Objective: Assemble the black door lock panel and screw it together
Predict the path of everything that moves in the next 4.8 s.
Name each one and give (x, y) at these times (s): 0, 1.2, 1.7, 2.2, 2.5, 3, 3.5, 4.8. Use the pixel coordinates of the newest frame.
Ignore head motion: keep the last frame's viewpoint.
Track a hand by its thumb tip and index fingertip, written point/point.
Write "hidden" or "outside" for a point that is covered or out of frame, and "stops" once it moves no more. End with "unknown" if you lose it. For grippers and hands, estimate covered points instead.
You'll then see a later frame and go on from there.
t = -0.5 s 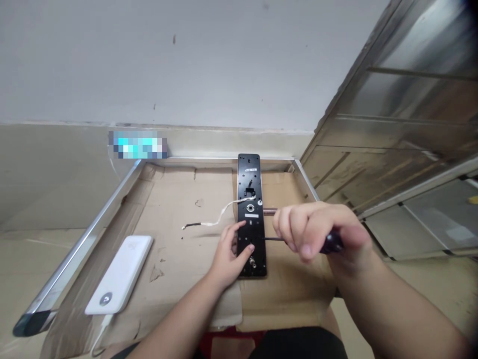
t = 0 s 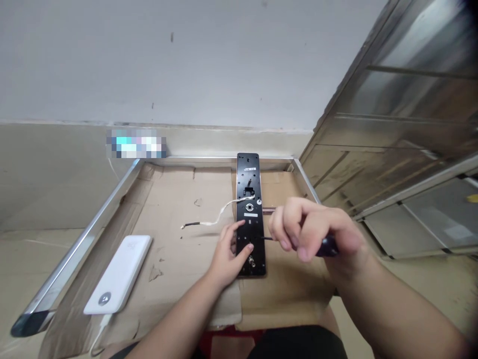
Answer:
screwdriver with a red and purple handle: (297, 242) (295, 237) (293, 235) (296, 236) (298, 237) (297, 228) (299, 230) (300, 233)
right hand: (355, 259)/(308, 259) (316, 255)/(324, 239) (313, 249)/(318, 233) (303, 253)/(325, 242) (320, 252)/(325, 245) (315, 239)/(325, 233) (318, 242)/(328, 233) (315, 254)/(336, 252)

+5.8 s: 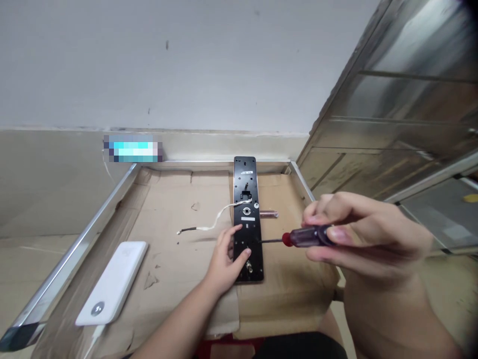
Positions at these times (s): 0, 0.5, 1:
screwdriver with a red and purple handle: (297, 238) (297, 244) (287, 245)
right hand: (309, 255)/(330, 249) (308, 262)/(331, 263) (303, 260)/(315, 257)

